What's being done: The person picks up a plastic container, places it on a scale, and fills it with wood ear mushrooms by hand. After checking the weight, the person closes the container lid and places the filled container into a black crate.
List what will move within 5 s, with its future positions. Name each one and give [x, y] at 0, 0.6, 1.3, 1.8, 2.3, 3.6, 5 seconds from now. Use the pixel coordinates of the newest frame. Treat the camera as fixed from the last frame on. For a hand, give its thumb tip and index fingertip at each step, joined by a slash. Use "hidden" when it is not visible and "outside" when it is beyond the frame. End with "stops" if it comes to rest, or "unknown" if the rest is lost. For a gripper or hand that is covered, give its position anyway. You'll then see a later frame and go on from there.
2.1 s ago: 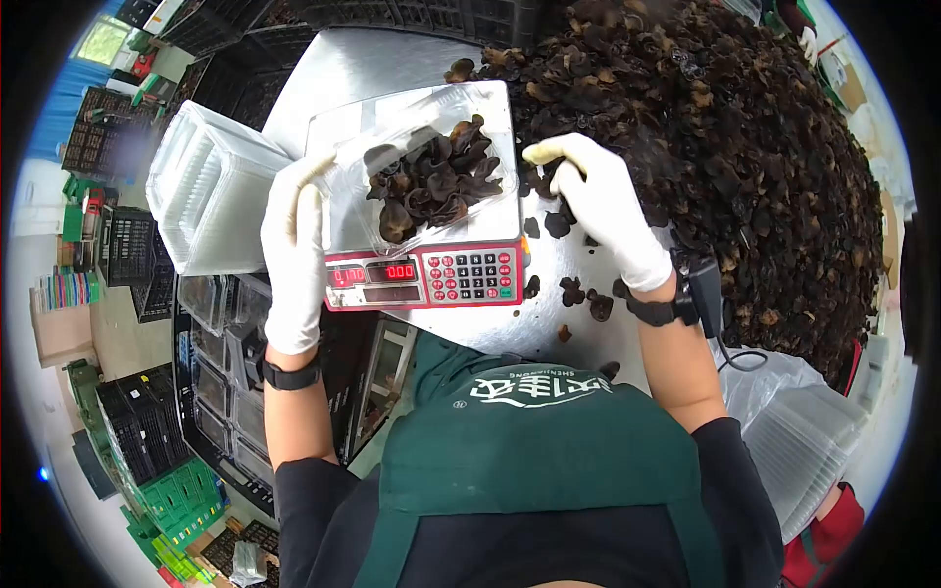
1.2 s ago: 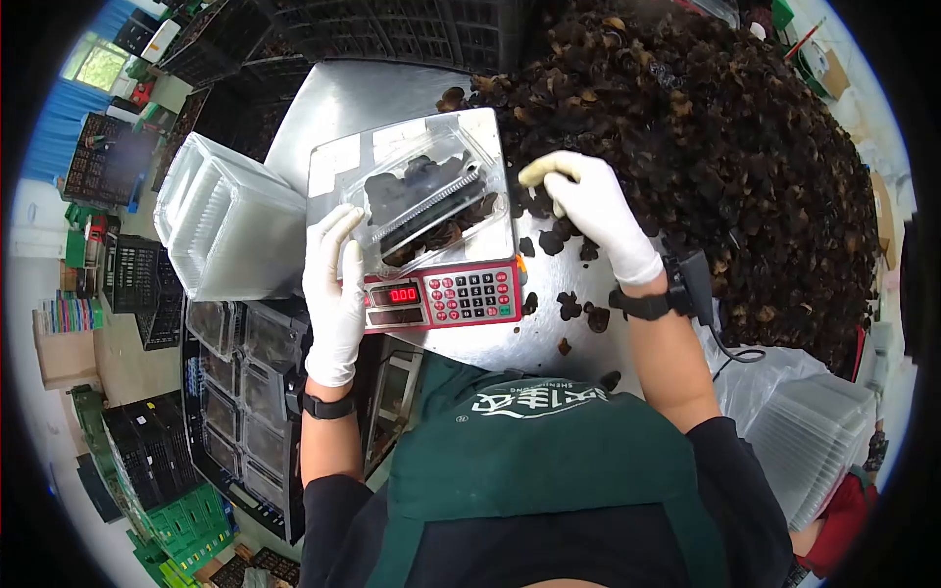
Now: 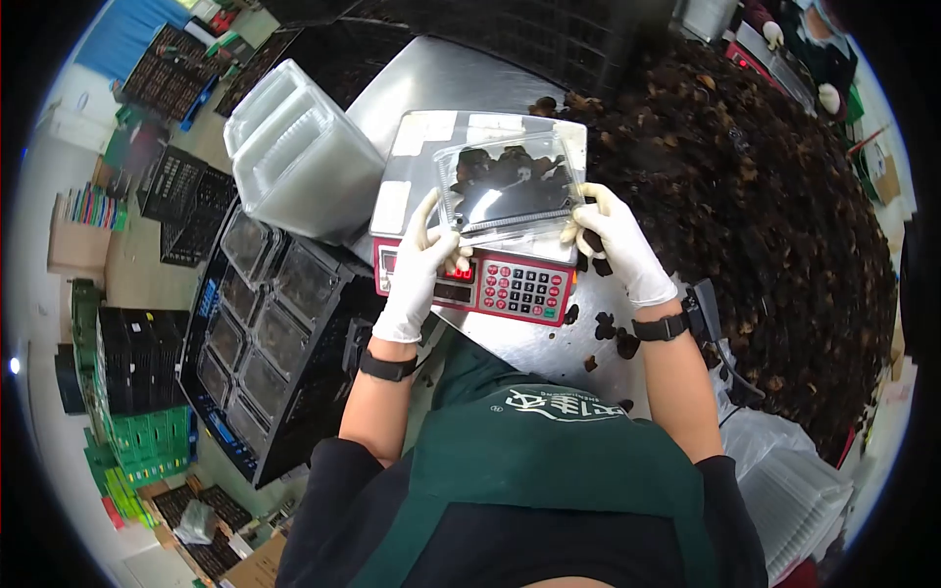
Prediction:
clear plastic clamshell container: [507, 187] [508, 185] [520, 197] [257, 332] [311, 293] stops
left hand: [457, 234]/[436, 193] [346, 228]/[324, 203] [473, 185]/[451, 181] [242, 357]/[244, 346] [210, 259]/[187, 248] [489, 258]/[501, 223] [489, 273]/[502, 237]
right hand: [576, 210]/[567, 195] [635, 260]/[620, 247] [548, 278]/[530, 273] [540, 306]/[520, 293] [735, 307]/[760, 274] [799, 238]/[801, 227] [693, 269]/[694, 267]

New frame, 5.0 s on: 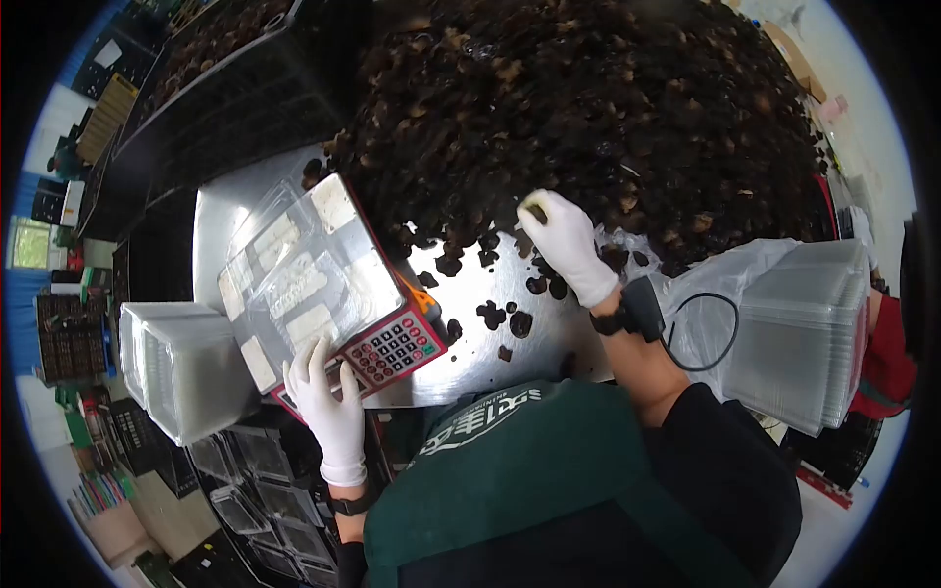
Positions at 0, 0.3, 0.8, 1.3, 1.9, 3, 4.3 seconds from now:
handful of wood ear mushrooms: hidden hidden [487, 187] [372, 225] [329, 286] [340, 278] [321, 287]
left hand: [343, 369]/[324, 339] [351, 361]/[333, 330] [355, 354]/[339, 322] [313, 343]/[284, 315] [297, 308]/[282, 296] [327, 320]/[325, 296] [411, 313]/[388, 264]
right hand: [521, 206]/[522, 202] [431, 199]/[406, 156] [471, 170]/[457, 158] [334, 216]/[318, 219] [328, 293]/[285, 257] [544, 274]/[537, 241] [611, 102]/[588, 87]

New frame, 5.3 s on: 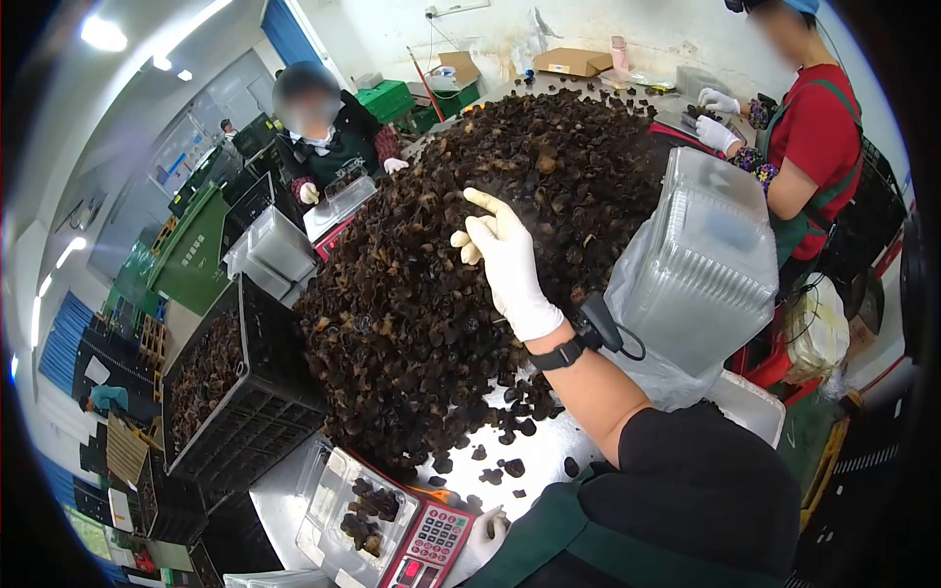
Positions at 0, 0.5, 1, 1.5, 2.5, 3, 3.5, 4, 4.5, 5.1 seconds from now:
brown wood ear mushroom piece: hidden hidden hidden hidden hidden hidden hidden hidden [444, 420] [455, 480]
left hand: [505, 518]/[498, 508] [503, 516]/[498, 508] [498, 519]/[492, 508] [495, 517]/[495, 510] [498, 520]/[497, 509] [400, 535]/[395, 526] [373, 527]/[366, 518] [376, 500]/[373, 498] [383, 503]/[373, 485] [464, 483]/[459, 475]
right hand: [469, 219]/[467, 196] [480, 228]/[486, 223] [481, 319]/[487, 308] [596, 334]/[608, 322] [525, 432]/[501, 402] [492, 434]/[487, 429] [498, 408]/[493, 402] [480, 397]/[475, 396] [450, 421]/[448, 417] [467, 473]/[459, 466]

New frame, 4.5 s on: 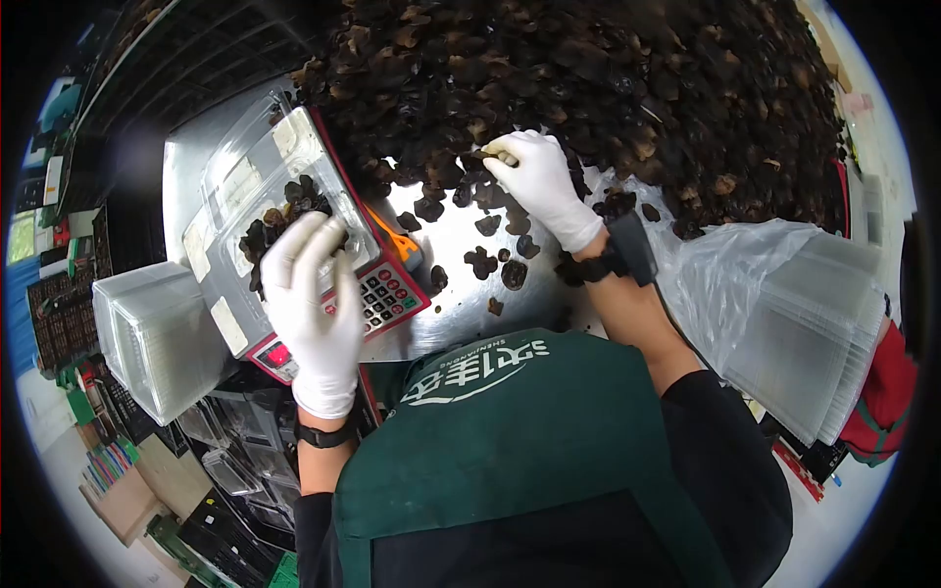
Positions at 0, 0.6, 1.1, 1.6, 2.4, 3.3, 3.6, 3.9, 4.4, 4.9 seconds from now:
handful of wood ear mushrooms: hidden hidden hidden hidden hidden hidden [487, 182] [519, 168] [273, 255] [280, 254]
brown wood ear mushroom piece: [482, 156] [465, 272] [496, 303] [491, 318] hidden hidden hidden hidden hidden hidden
brown wood ear mushroom piece: hidden hidden hidden hidden hidden hidden hidden hidden [188, 233] [159, 257]
left hand: [333, 254]/[335, 220] [470, 279]/[471, 262] [493, 310]/[498, 293] [495, 324]/[503, 309] [663, 412]/[700, 368] [461, 328]/[471, 311] [445, 331]/[454, 312] [263, 315]/[252, 291] [273, 300]/[217, 266] [258, 302]/[205, 260]
right hand: [490, 164]/[492, 156] [491, 275]/[495, 263] [523, 306]/[528, 293] [514, 323]/[516, 314] [594, 397]/[585, 374] [472, 238]/[463, 194] [496, 196]/[489, 183] [494, 129]/[465, 135] [272, 281]/[247, 261] [280, 248]/[234, 250]

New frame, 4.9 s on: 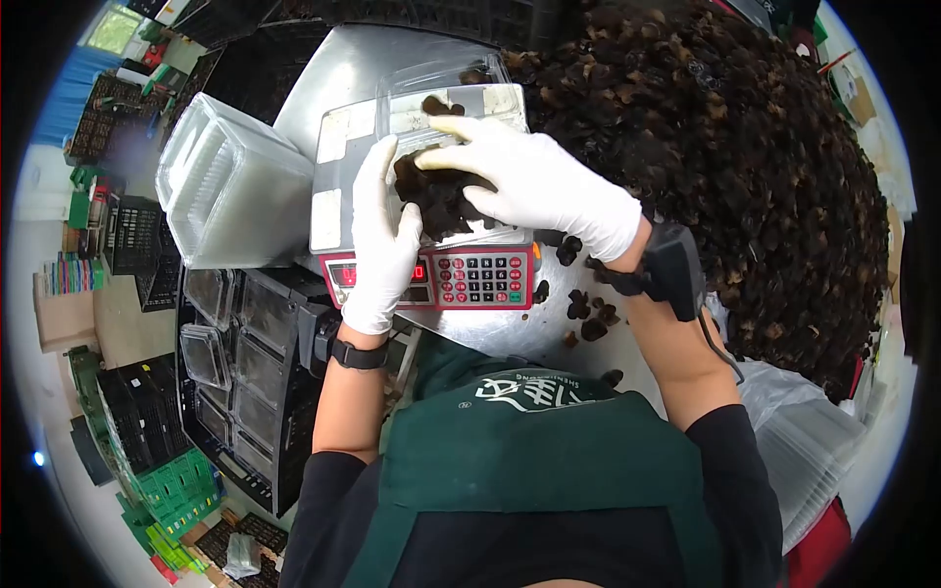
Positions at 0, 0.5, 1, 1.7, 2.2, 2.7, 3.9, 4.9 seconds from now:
clear plastic clamshell container: [453, 176] [453, 176] [453, 176] [453, 176] [453, 176] [460, 174] [470, 179] [464, 209]
handful of wood ear mushrooms: [441, 188] [458, 184] [458, 184] [458, 184] [458, 184] [458, 184] [466, 175] [473, 195]
brown wood ear mushroom piece: [441, 107] [441, 107] [438, 77] [401, 132] [401, 132] [401, 132] hidden hidden
left hand: [406, 214]/[389, 143] [357, 115]/[352, 76] [428, 88]/[434, 65] [385, 145]/[385, 115] [355, 103]/[344, 95] [379, 96]/[363, 79] [422, 246]/[426, 197] [411, 277]/[373, 227]
right hand: [479, 183]/[435, 155] [574, 147]/[535, 119] [580, 112]/[557, 90] [631, 281]/[625, 268] [557, 236]/[559, 188] [548, 229]/[548, 189] [559, 198]/[554, 166] [555, 222]/[541, 192]

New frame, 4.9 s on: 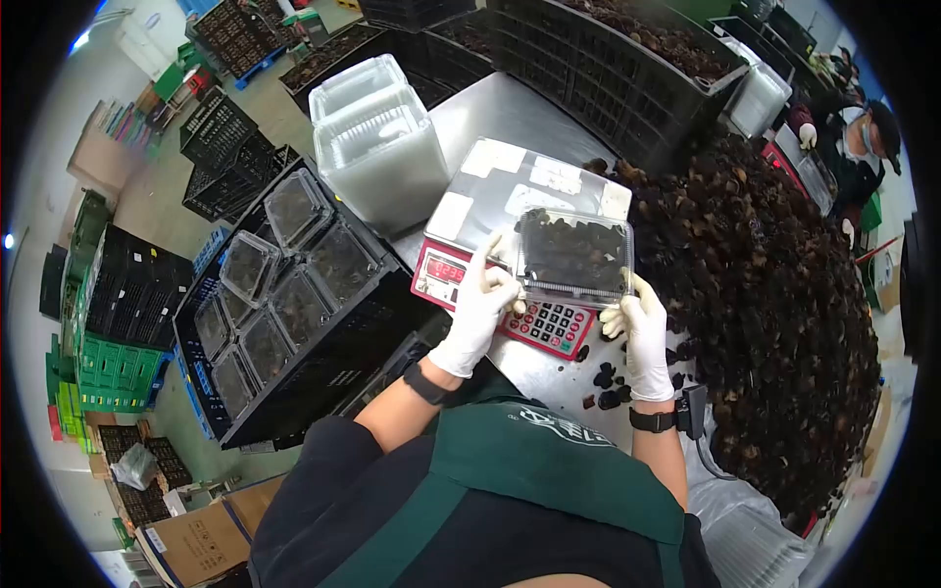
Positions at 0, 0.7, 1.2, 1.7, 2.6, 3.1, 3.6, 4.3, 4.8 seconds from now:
clear plastic clamshell container: [573, 256] [198, 311] [230, 275] hidden hidden hidden hidden hidden hidden
clear plastic clamshell container: hidden hidden hidden [378, 120] [559, 212] [562, 218] stops
handful of wood ear mushrooms: [573, 253] [198, 311] hidden hidden hidden hidden hidden hidden hidden
large dark wood ear mushroom: hidden hidden hidden hidden hidden hidden [660, 335] [668, 343] [627, 509]
left hand: [515, 284]/[498, 238] [208, 336]/[189, 351] [259, 221]/[242, 206] [373, 145]/[369, 139] [564, 283]/[579, 265] [548, 289]/[567, 264] [541, 294]/[562, 268] [576, 317]/[602, 297] [593, 337]/[621, 327]
right hand: [626, 292]/[621, 271] [608, 302]/[593, 286] [629, 323]/[615, 308] [652, 365]/[643, 348] [658, 308]/[672, 279] [669, 358]/[703, 330] [648, 357]/[682, 321] [675, 341]/[683, 322] [633, 506]/[630, 499]

